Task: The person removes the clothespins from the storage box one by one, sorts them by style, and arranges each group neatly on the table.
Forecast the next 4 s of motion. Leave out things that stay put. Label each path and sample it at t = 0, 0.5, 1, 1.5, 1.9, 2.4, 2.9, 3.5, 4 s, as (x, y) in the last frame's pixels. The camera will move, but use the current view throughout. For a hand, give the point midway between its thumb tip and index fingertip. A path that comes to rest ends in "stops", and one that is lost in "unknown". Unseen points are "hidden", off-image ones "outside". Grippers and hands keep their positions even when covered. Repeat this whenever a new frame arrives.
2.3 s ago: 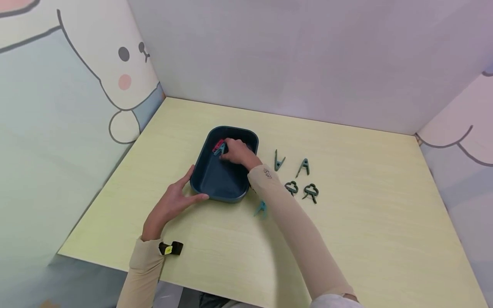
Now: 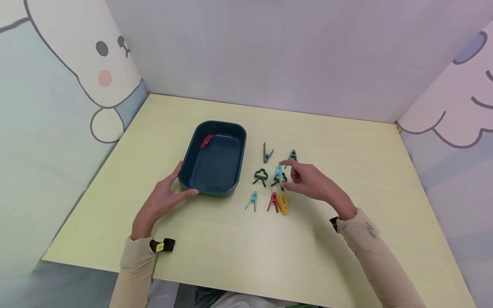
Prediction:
light blue clothespin: (278, 173) (296, 193) (300, 202) stops
right hand: (282, 176) (301, 197) (306, 206) (305, 199) (289, 171) (255, 147) (233, 139) (211, 136) (208, 136)

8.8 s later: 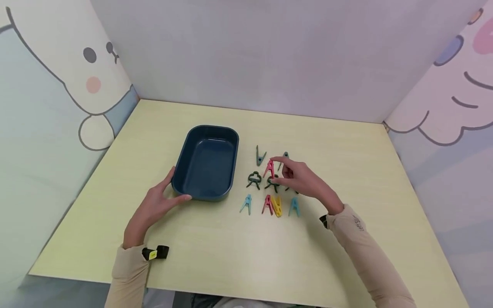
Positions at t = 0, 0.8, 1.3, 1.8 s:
pinkish-red clothespin: (270, 169) (303, 194) (309, 204) (310, 206)
right hand: (272, 172) (306, 198) (313, 208) (313, 211)

